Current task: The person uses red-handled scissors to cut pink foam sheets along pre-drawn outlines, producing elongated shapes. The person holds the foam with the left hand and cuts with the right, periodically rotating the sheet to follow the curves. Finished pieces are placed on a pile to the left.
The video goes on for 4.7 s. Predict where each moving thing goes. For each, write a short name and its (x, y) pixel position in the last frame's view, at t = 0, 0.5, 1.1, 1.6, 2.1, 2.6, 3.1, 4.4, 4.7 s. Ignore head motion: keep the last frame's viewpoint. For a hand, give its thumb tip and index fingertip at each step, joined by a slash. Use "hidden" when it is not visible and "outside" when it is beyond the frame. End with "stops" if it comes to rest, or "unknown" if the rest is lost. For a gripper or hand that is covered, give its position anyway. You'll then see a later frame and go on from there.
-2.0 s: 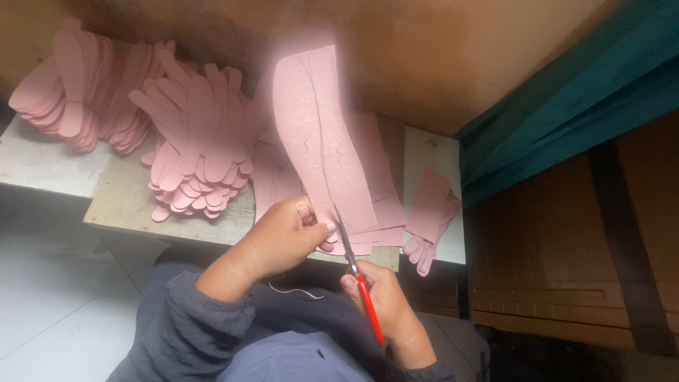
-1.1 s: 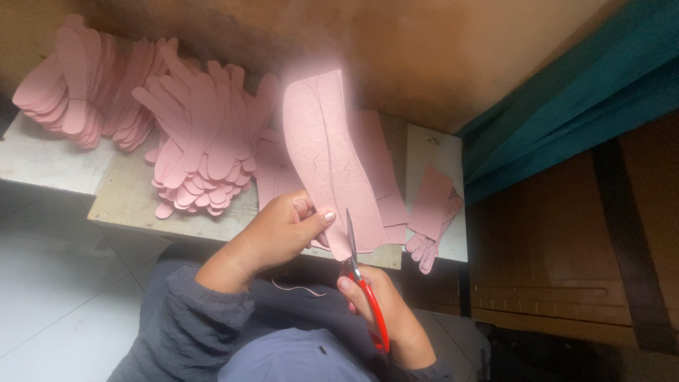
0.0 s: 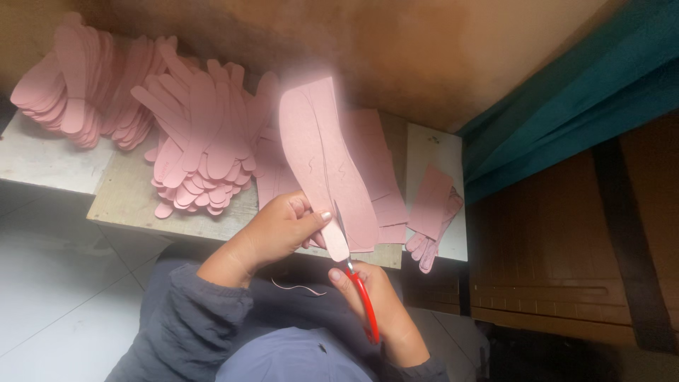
pink foam piece with rounded outline: (324, 167) (326, 171) (324, 170) (338, 178) (330, 178) (337, 179) (336, 182) stops
left hand: (328, 215)/(332, 220) (334, 221)/(336, 226) (331, 210)/(333, 217) (324, 210)/(315, 215) (323, 210)/(328, 220) (331, 215)/(330, 224) (332, 219)/(331, 231) stops
right hand: (333, 273)/(349, 294) (338, 271)/(347, 291) (338, 270)/(341, 278) (335, 272)/(325, 288) (335, 283)/(321, 284) (336, 279)/(328, 288) (338, 282)/(323, 283) (336, 276)/(326, 269) (337, 272)/(325, 261)

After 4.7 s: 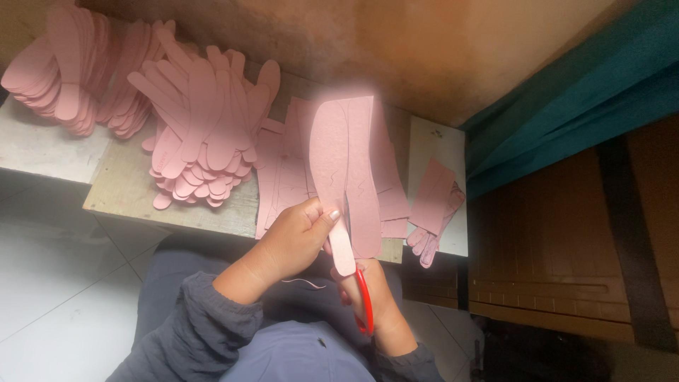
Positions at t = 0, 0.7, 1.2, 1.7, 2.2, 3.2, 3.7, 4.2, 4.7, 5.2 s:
red-handled scissors: (359, 274) (362, 282) (367, 279) (359, 257) (361, 257) (363, 254) (354, 248) (367, 244) (363, 234) (373, 239)
pink foam piece with rounded outline: (339, 178) (330, 186) (333, 185) (328, 159) (330, 159) (328, 153) (323, 145) (325, 134) (328, 138) (307, 155)
left hand: (337, 215)/(333, 228) (324, 203)/(335, 205) (328, 201)/(335, 202) (324, 172)/(326, 177) (329, 173)/(332, 182) (328, 165)/(330, 174) (312, 139)/(310, 140) (315, 126)/(304, 127) (317, 134)/(300, 136) (302, 142)/(306, 144)
right hand: (338, 266)/(325, 254) (336, 272)/(333, 277) (336, 260)/(335, 254) (324, 208)/(326, 207) (326, 217)/(328, 220) (335, 231)/(334, 223) (346, 259)/(339, 273) (369, 269)/(350, 280) (375, 255)/(352, 270) (400, 239)/(352, 277)

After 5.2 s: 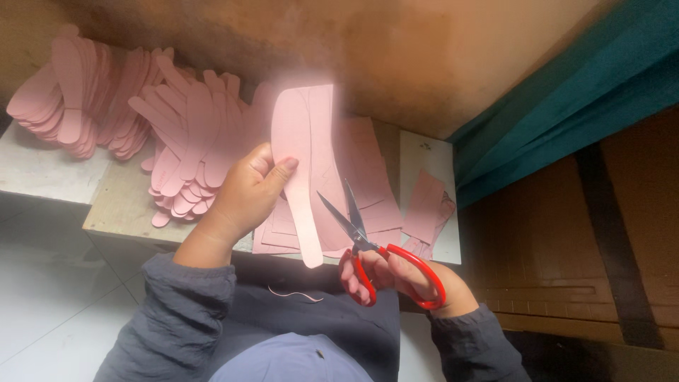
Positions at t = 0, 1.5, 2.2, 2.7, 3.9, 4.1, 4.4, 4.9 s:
red-handled scissors: (368, 248) (355, 239) (355, 235) (353, 236) (351, 244) (353, 242) stops
pink foam piece with rounded outline: (301, 170) (328, 198) (329, 200) (329, 203) (332, 224) stops
left hand: (296, 158)/(300, 160) (319, 200)/(329, 204) (322, 199)/(331, 202) (322, 200)/(329, 206) (322, 186)/(327, 179) (323, 184)/(325, 179) (321, 183)/(323, 175) (318, 179)/(319, 177)
right hand: (393, 247)/(349, 287) (344, 238)/(326, 234) (341, 246)/(342, 262) (344, 252)/(344, 264) (335, 262)/(333, 260) (338, 257)/(336, 257) (337, 259)/(333, 253) (341, 252)/(335, 254)

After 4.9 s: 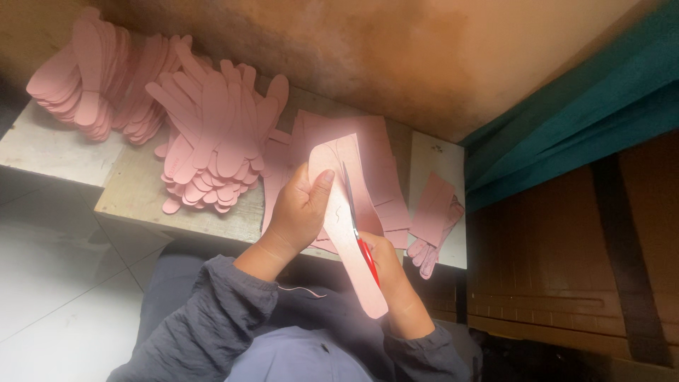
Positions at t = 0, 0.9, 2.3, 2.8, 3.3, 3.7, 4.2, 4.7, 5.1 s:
red-handled scissors: (359, 237) (358, 237) (359, 234) (362, 229) (365, 232) (369, 232) (372, 234) stops
pink foam piece with rounded outline: (339, 219) (341, 228) (340, 240) (341, 245) (339, 251) (333, 257) (328, 258) stops
left hand: (328, 175)/(329, 173) (334, 187)/(337, 181) (337, 194)/(344, 195) (344, 199)/(352, 201) (345, 202)/(353, 205) (347, 208)/(356, 211) (345, 211)/(358, 210) (349, 212)/(362, 204) (347, 212)/(361, 206)
right hand: (346, 250)/(339, 252) (341, 245)/(336, 246) (351, 241)/(343, 248) (353, 236)/(347, 246) (357, 242)/(348, 249) (357, 238)/(355, 250) (362, 241)/(362, 250) (357, 239)/(358, 249) (363, 241)/(365, 247)

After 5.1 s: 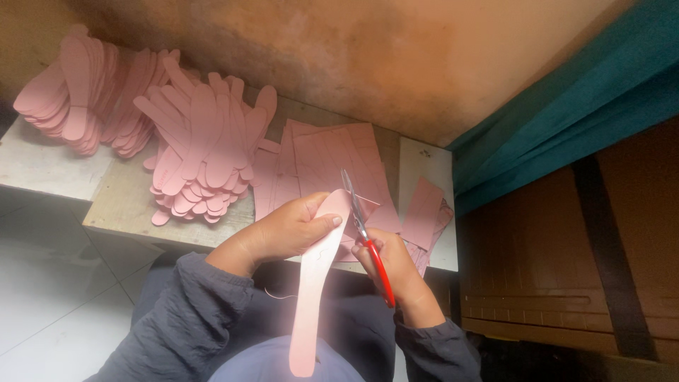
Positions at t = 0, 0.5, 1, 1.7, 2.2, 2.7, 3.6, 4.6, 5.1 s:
red-handled scissors: (366, 240) (367, 241) (365, 239) (378, 217) (396, 219) (412, 226) (379, 255) (401, 234) (386, 216)
pink foam piece with rounded outline: (315, 267) (304, 267) (303, 267) (316, 193) (303, 174) (289, 183) (200, 131) stops
pink foam strip with square ends: hidden hidden hidden (351, 207) (351, 207) (351, 207) (351, 207) (327, 205) (312, 162)
left hand: (338, 219)/(352, 212) (336, 223)/(351, 219) (338, 223)/(358, 217) (316, 155)/(312, 149) (274, 134)/(291, 137) (248, 143)/(263, 147) (218, 141)/(188, 121) (291, 197)/(294, 198) (328, 208)/(332, 201)
right hand: (355, 247)/(357, 252) (357, 251)/(361, 253) (353, 249)/(358, 250) (353, 225)/(348, 233) (356, 235)/(369, 226) (364, 239)/(377, 233) (356, 266)/(364, 263) (396, 229)/(380, 242) (350, 223)/(364, 223)

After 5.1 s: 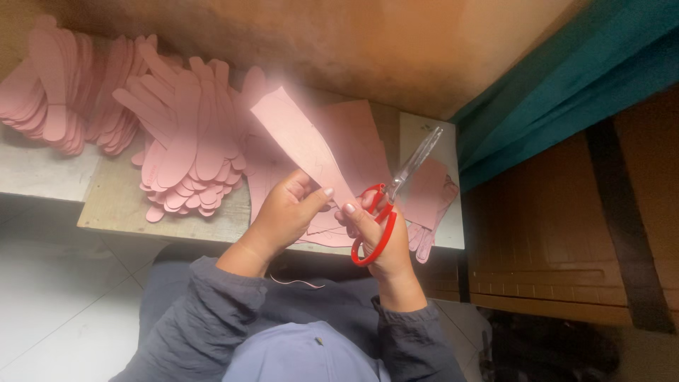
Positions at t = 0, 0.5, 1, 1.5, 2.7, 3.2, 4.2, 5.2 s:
red-handled scissors: (387, 197) (370, 225) (358, 235) (354, 231) (361, 230) (360, 226) (363, 224) (367, 218)
pink foam strip with square ends: (303, 146) (309, 166) (320, 207) (326, 216) (330, 219) (329, 217) (329, 234) (328, 240)
left hand: (327, 192)/(331, 185) (315, 174)/(319, 161) (322, 191)/(339, 178) (325, 199)/(344, 187) (328, 196)/(344, 187) (330, 198)/(342, 195) (334, 210)/(347, 208) (336, 214)/(350, 213)
right hand: (350, 207)/(365, 206) (337, 236)/(351, 232) (341, 243)/(332, 226) (339, 234)/(325, 224) (349, 222)/(343, 250) (348, 222)/(349, 251) (353, 216)/(350, 246) (358, 213)/(354, 242)

